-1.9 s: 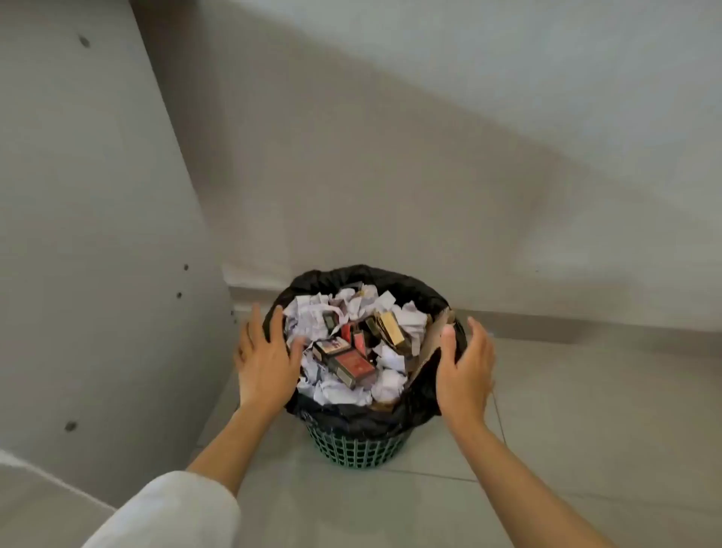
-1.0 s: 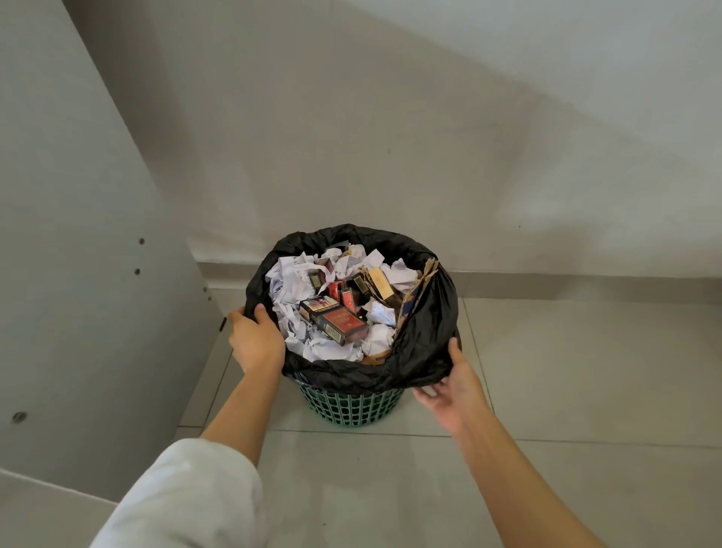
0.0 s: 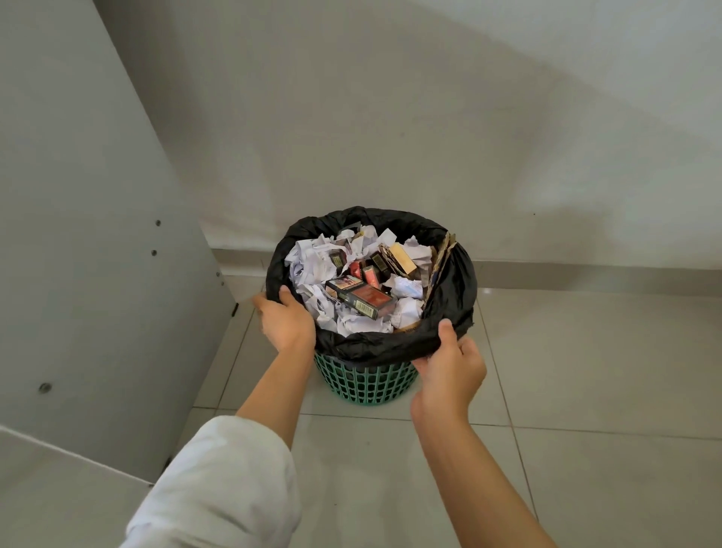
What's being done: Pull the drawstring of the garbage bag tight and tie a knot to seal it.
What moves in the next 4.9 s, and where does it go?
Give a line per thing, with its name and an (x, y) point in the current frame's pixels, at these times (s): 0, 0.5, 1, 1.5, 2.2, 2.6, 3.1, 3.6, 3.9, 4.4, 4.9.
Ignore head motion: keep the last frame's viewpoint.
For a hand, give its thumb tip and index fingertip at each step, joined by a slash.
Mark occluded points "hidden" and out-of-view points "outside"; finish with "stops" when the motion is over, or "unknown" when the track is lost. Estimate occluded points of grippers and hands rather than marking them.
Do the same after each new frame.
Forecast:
black drawstring garbage bag: (371, 285) (372, 288) (376, 285) (379, 285) (379, 278) (378, 280) (376, 284) (367, 271) (340, 264) (337, 263) (339, 269)
green plastic wastebasket: (367, 375) (367, 375) (367, 375) (367, 375) (367, 375) (367, 375) (367, 375) (349, 354) (344, 349) (332, 346) (320, 355)
left hand: (279, 287)/(267, 296) (295, 294)/(294, 295) (303, 295)/(294, 294) (302, 291)/(297, 289) (303, 289)/(297, 287) (301, 312)/(330, 324) (281, 281)/(288, 291) (288, 287)/(297, 291) (328, 318)/(335, 321) (283, 316)/(287, 317) (262, 257)/(269, 262)
right hand: (441, 324)/(431, 346) (390, 339)/(387, 364) (436, 334)/(410, 347) (405, 334)/(407, 330) (378, 328)/(383, 331) (348, 324)/(352, 345) (325, 337)/(332, 320) (357, 340)/(355, 320) (388, 327)/(378, 291) (364, 323)/(358, 307) (338, 344)/(359, 326)

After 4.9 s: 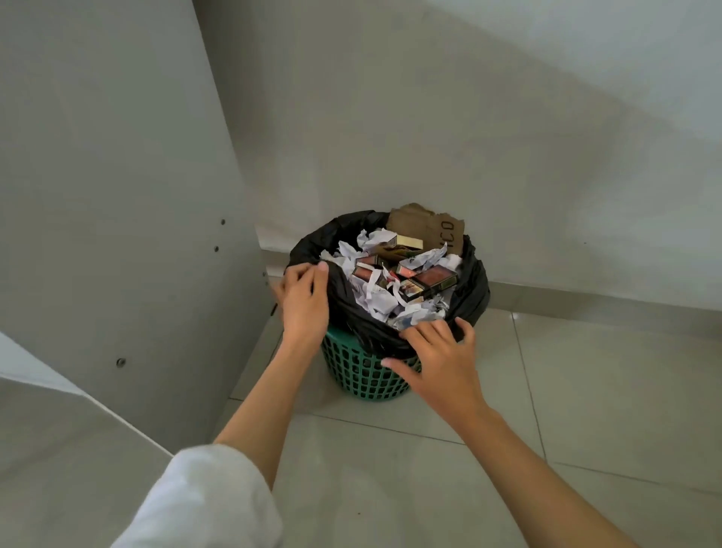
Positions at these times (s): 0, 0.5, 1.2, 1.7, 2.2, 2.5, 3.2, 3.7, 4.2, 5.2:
black drawstring garbage bag: (391, 280) (400, 274) (409, 279) (415, 280) (433, 285) (430, 280) (430, 285) (455, 305) (465, 304) (452, 285)
green plastic wastebasket: (372, 362) (389, 361) (389, 367) (396, 363) (412, 377) (405, 370) (426, 387) stops
left hand: (321, 262)/(324, 267) (378, 313)/(380, 318) (336, 325)/(342, 330) (327, 261)/(339, 261) (395, 314)/(404, 313) (318, 295)/(322, 306) (302, 230)/(306, 231) (411, 296)/(432, 276) (402, 280)/(434, 259) (313, 197)/(326, 212)
right hand: (385, 353)/(405, 337) (411, 352)/(424, 312) (418, 343)/(420, 331) (441, 351)/(442, 331) (442, 334)/(455, 307) (402, 336)/(401, 332) (453, 358)/(444, 338) (492, 310)/(485, 325) (420, 309)/(409, 306) (367, 252)/(374, 264)

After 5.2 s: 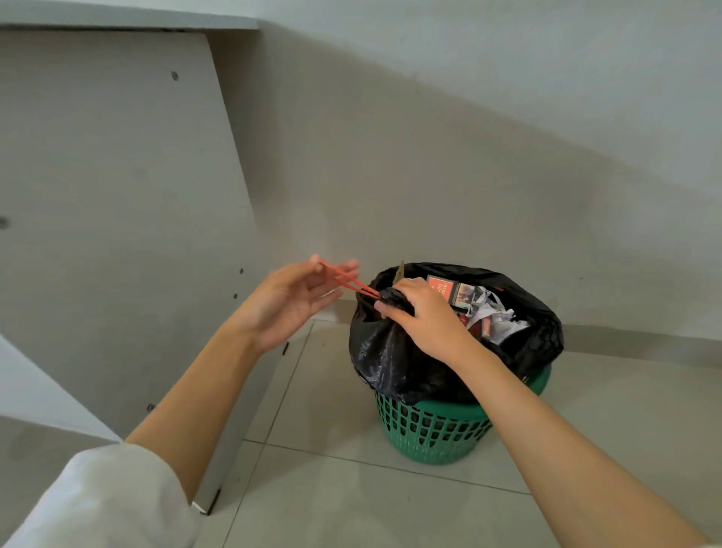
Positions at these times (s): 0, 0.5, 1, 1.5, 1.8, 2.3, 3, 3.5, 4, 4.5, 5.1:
left hand: (327, 258)/(338, 271) (338, 284)/(348, 272) (302, 271)/(309, 275) (468, 310)/(445, 291) (438, 309)/(443, 296) (460, 275)/(458, 283) (492, 282)/(483, 280) (469, 271)/(465, 280) (437, 221)/(445, 232) (326, 201)/(327, 208) (416, 277)/(412, 262)
right hand: (374, 302)/(381, 311) (372, 331)/(379, 315) (426, 326)/(426, 330) (441, 348)/(447, 351) (516, 301)/(513, 295) (510, 280)/(501, 286) (537, 290)/(520, 283) (482, 279)/(480, 276) (420, 259)/(421, 251) (432, 274)/(432, 272) (447, 289)/(462, 310)

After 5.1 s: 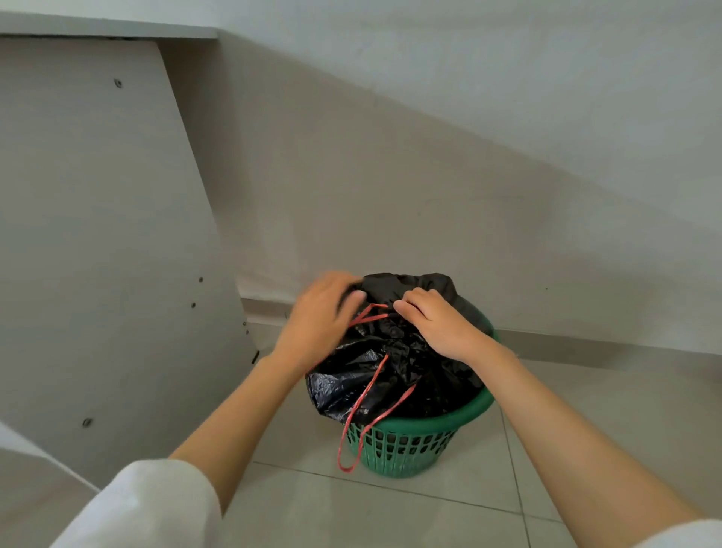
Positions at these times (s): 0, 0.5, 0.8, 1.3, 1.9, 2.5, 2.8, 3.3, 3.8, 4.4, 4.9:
left hand: (361, 289)/(360, 273) (377, 290)/(371, 295) (401, 327)/(386, 306) (385, 311)/(394, 321) (400, 350)/(391, 300) (375, 342)/(374, 316) (350, 339)/(355, 320) (395, 343)/(391, 316) (390, 332)/(392, 346) (392, 334)/(386, 334) (400, 382)/(390, 338)
right hand: (394, 300)/(410, 322) (391, 304)/(409, 323) (414, 295)/(424, 316) (406, 313)/(405, 298) (404, 311)/(412, 307) (394, 338)/(387, 318) (394, 331)/(394, 326) (411, 347)/(391, 329) (409, 348)/(397, 322) (388, 351)/(390, 323) (400, 332)/(410, 339)

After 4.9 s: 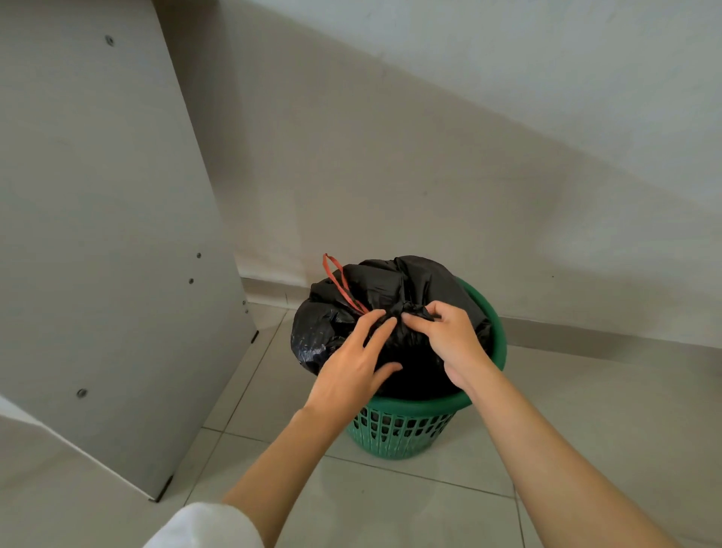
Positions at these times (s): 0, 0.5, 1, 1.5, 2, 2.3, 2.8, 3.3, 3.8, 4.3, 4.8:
left hand: (399, 364)/(390, 319) (388, 336)/(392, 328) (373, 336)/(367, 317) (390, 338)/(389, 351) (375, 337)/(403, 342) (394, 329)/(390, 301) (385, 326)/(390, 316) (396, 346)/(400, 339) (414, 361)/(394, 360) (410, 359)/(409, 333) (411, 341)/(411, 339)
right hand: (400, 314)/(411, 321) (392, 343)/(388, 318) (384, 340)/(395, 334) (387, 341)/(399, 325) (399, 351)/(393, 332) (409, 326)/(397, 333) (413, 325)/(401, 338) (433, 331)/(434, 342) (419, 307)/(412, 314) (427, 307)/(415, 304) (423, 292)/(418, 294)

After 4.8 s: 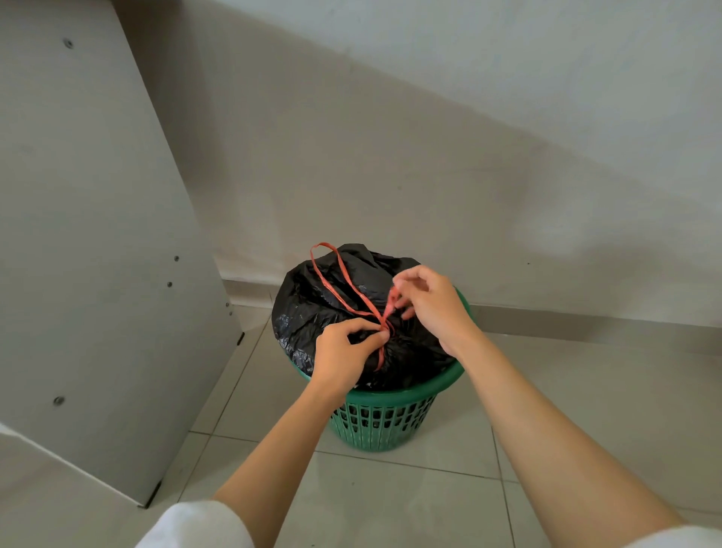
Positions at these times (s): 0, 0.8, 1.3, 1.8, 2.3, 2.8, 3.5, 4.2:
black drawstring garbage bag: (367, 316) (368, 313) (374, 304) (376, 306) (379, 300) (372, 310) (370, 313) (372, 306)
left hand: (387, 330)/(387, 328) (364, 312)/(359, 321) (366, 318)/(363, 313) (379, 314)/(378, 310) (384, 311)/(383, 309) (393, 312)/(391, 319) (398, 325)/(394, 321) (379, 324)/(375, 320)
right hand: (397, 282)/(392, 284) (400, 306)/(391, 313) (404, 339)/(394, 342) (413, 325)/(410, 330) (416, 358)/(422, 351) (388, 310)/(398, 319) (395, 304)/(404, 306) (375, 343)/(376, 308)

